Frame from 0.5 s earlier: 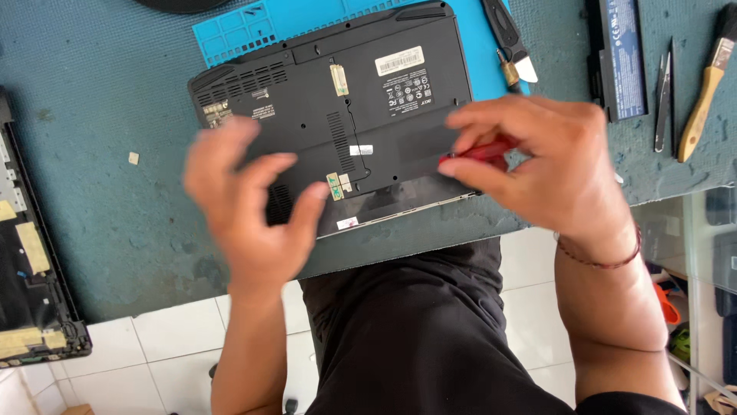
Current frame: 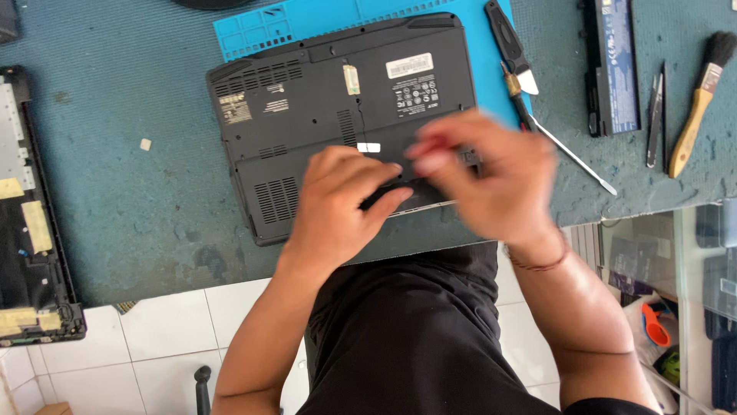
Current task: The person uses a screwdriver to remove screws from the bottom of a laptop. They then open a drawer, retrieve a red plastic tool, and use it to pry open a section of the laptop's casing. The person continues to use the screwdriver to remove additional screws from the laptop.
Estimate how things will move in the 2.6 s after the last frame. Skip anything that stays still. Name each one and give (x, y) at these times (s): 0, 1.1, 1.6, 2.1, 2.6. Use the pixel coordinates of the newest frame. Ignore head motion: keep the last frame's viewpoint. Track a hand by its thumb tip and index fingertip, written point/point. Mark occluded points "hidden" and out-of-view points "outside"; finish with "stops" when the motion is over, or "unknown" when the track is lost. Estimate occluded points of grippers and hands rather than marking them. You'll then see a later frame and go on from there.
red-handled screwdriver: (431, 150) (434, 173) (411, 187) (412, 190) (412, 194)
left hand: (410, 191)/(398, 170) (388, 212)/(372, 185) (410, 194)/(400, 175) (408, 192)/(401, 175) (413, 193)/(398, 181)
right hand: (418, 152)/(420, 136) (421, 175)/(434, 156) (395, 191)/(400, 175) (392, 195)/(404, 186) (403, 192)/(402, 187)

